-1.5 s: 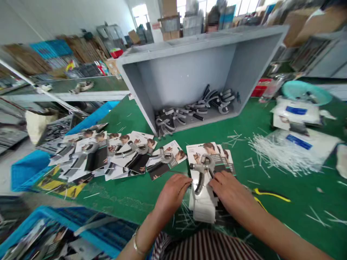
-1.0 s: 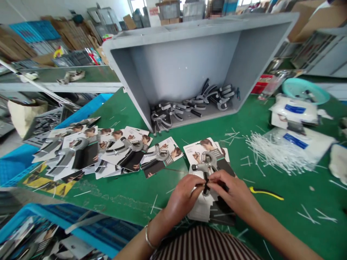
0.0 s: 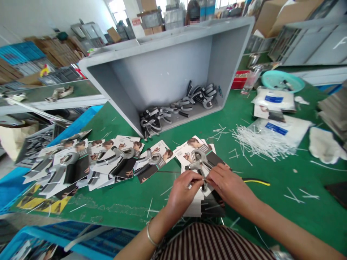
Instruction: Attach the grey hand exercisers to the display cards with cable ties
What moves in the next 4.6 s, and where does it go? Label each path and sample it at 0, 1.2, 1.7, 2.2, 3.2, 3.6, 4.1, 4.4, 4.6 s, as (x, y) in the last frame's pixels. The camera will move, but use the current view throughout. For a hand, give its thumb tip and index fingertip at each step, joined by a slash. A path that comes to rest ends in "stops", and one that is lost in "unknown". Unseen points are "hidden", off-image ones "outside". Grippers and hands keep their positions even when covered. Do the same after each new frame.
grey hand exerciser: (199, 164) (199, 164) (196, 162) (194, 161) (199, 167) (200, 167) (193, 160) (186, 151) (184, 153)
printed display card: (197, 166) (198, 168) (198, 166) (198, 166) (200, 166) (199, 168) (195, 164) (189, 152) (189, 153)
yellow and black cutting pliers: (254, 183) (254, 183) (254, 183) (245, 185) (232, 187) (228, 183) (222, 191) (204, 211) (203, 208)
left hand: (203, 181)/(204, 181) (205, 190)/(203, 178) (188, 184)/(188, 173) (187, 170)/(184, 159) (192, 172)/(190, 156) (194, 170)/(190, 157) (184, 162)/(181, 157) (179, 161)/(174, 155) (177, 163)/(174, 157)
right hand: (208, 179)/(211, 183) (209, 181)/(207, 184) (216, 180)/(213, 177) (252, 192)/(247, 188) (235, 192)/(226, 196) (223, 185)/(225, 193) (218, 199)/(215, 200) (209, 213)/(191, 217) (209, 205)/(190, 210)

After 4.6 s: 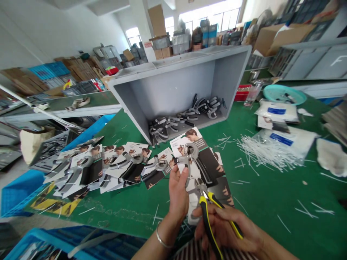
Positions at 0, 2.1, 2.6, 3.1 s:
printed display card: (196, 160) hidden hidden (158, 171)
yellow and black cutting pliers: (211, 211) (257, 198) stops
white cable tie: hidden (256, 193) (251, 184) (248, 176)
right hand: (216, 210)/(198, 214) (254, 183)/(239, 178) unknown

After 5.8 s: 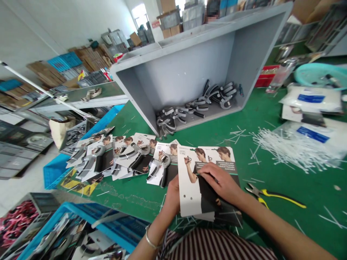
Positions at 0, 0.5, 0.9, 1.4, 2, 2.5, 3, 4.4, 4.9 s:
printed display card: (197, 181) (197, 179) (196, 183) (200, 178) (209, 191) (210, 196) (212, 198) (214, 216) (215, 222)
white cable tie: hidden hidden hidden hidden (246, 126) (207, 171) (204, 169) (197, 188) (200, 196)
left hand: (193, 185)/(194, 184) (188, 181)/(189, 172) (190, 181)/(184, 167) (190, 174)/(189, 165) (186, 167)/(189, 164) (186, 170)/(190, 169) (185, 166)/(192, 166) (193, 188)/(196, 190) (194, 195)/(196, 199)
right hand: (203, 175)/(198, 176) (201, 180)/(194, 178) (205, 174)/(206, 177) (229, 136)/(230, 134) (241, 133)/(238, 134) (203, 168)/(199, 169) (197, 172)/(196, 173) (198, 190)/(196, 187) (197, 198)/(197, 192)

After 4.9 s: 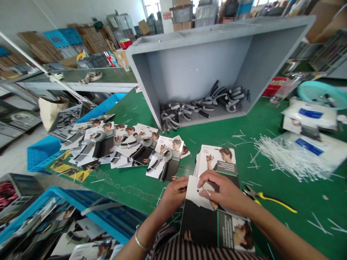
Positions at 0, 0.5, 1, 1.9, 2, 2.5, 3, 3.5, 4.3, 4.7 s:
printed display card: (215, 218) (215, 219) (217, 165) (219, 175) (221, 177) (221, 175) stops
grey hand exerciser: hidden hidden hidden (176, 120) (177, 121) (201, 170) (232, 195) (221, 155) (220, 170) (223, 171)
white cable tie: hidden hidden (217, 157) (224, 166) (227, 167) hidden hidden hidden hidden hidden
white cable tie: (205, 191) (196, 182) (204, 176) (221, 189) (221, 189) hidden hidden hidden hidden hidden
left hand: (198, 191)/(199, 194) (190, 179)/(190, 174) (205, 174)/(199, 172) (178, 120)/(176, 121) (180, 124)/(180, 126) (212, 191)/(210, 177) (227, 201)/(228, 203) (209, 149)/(212, 143) (224, 162)/(226, 163) (223, 165)/(225, 167)
right hand: (201, 193)/(201, 188) (197, 199)/(197, 199) (248, 156)/(241, 150) (233, 169)/(228, 166) (249, 167)/(242, 160) (259, 180)/(247, 167) (237, 192)/(232, 197) (227, 156)/(225, 156) (228, 178)/(223, 176) (229, 168)/(228, 170)

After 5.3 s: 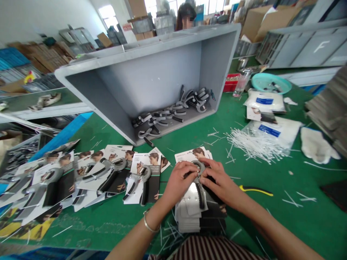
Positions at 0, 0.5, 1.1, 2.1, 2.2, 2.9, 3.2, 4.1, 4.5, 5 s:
white cable tie: hidden hidden hidden hidden hidden (186, 195) (188, 194) (189, 193) (190, 197) (196, 201)
left hand: (198, 173)/(201, 174) (197, 173)/(201, 174) (199, 173)/(200, 175) (210, 206)/(198, 188) (203, 210)/(187, 191) (183, 195)/(186, 194) (187, 195)/(188, 195) (188, 198)/(189, 202) (192, 205)/(194, 199) (183, 202)/(184, 192)
right hand: (201, 178)/(202, 182) (201, 178)/(201, 182) (200, 174)/(200, 177) (209, 177)/(205, 175) (211, 187)/(207, 186) (192, 198)/(190, 199) (193, 196)/(194, 198) (191, 197)/(191, 197) (194, 198)/(194, 200) (227, 204)/(224, 195)

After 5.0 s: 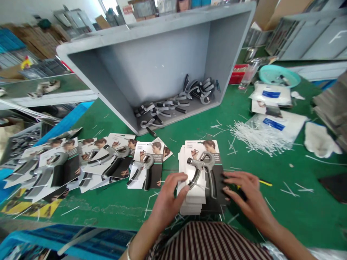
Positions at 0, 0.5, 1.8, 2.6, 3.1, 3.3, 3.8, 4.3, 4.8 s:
yellow and black cutting pliers: (249, 186) (252, 187) (233, 203) (225, 191) (204, 202) (204, 201) (203, 196) (252, 191) (253, 198)
printed display card: (203, 170) (201, 176) (203, 174) (200, 175) (187, 149) (190, 151) (187, 157) (162, 163) (140, 168)
grey hand exerciser: (202, 170) (197, 173) (203, 176) (203, 172) (185, 146) (187, 149) (187, 155) (162, 161) (139, 166)
left hand: (186, 187)/(187, 178) (184, 173)/(181, 164) (192, 181)/(191, 168) (191, 173)/(191, 167) (179, 160)/(176, 150) (181, 163)/(179, 154) (183, 165)/(181, 158) unknown
right hand: (227, 190)/(225, 183) (259, 192)/(249, 186) (242, 216)/(224, 211) (225, 201)/(220, 194) (212, 215)/(188, 211) (212, 211)/(188, 207) (202, 205)/(196, 209) (248, 202)/(248, 193) (234, 143)/(236, 144)

